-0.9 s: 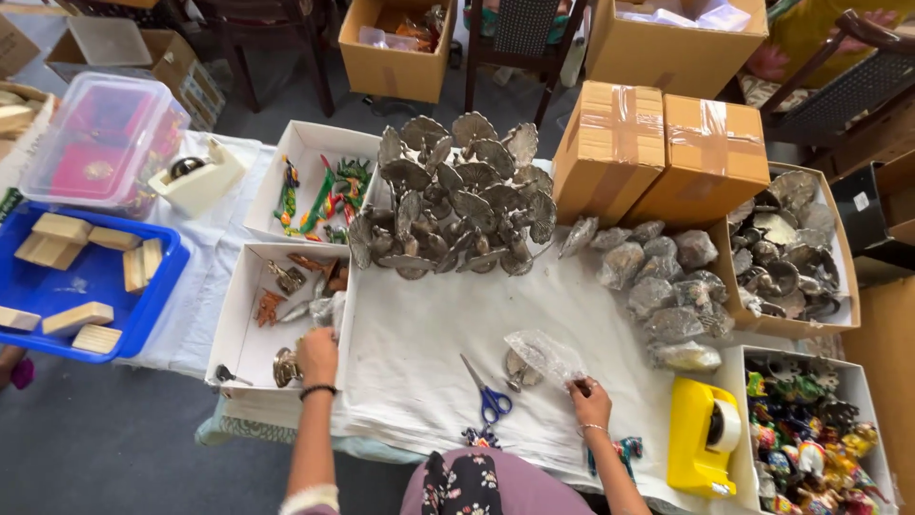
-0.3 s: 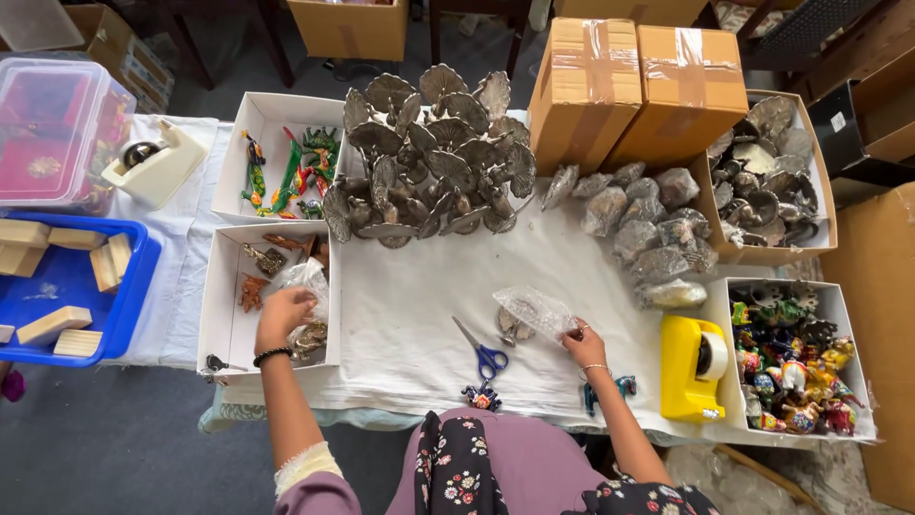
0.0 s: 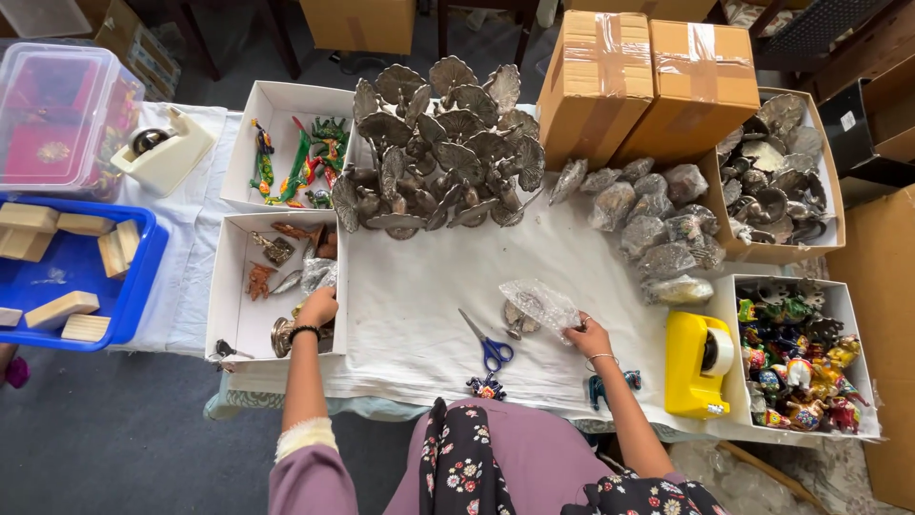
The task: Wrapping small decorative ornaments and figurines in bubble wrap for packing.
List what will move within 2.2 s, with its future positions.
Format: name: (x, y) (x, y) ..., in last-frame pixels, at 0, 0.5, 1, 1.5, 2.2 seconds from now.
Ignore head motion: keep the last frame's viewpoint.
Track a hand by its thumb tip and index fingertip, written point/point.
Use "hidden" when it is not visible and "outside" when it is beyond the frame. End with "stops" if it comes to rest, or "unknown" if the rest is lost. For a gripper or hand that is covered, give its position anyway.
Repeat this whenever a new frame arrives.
clear bubble wrap sheet: (540, 305) (531, 307) (525, 304) (512, 301) (618, 253)
left hand: (332, 301)/(338, 295) (468, 284)/(455, 258) (492, 304)/(485, 300) (462, 308)/(478, 304) (455, 352)/(470, 358)
right hand: (564, 329)/(571, 313) (564, 317)/(567, 299) (575, 308)/(589, 309) (570, 283)/(581, 283) (653, 290)/(671, 275)

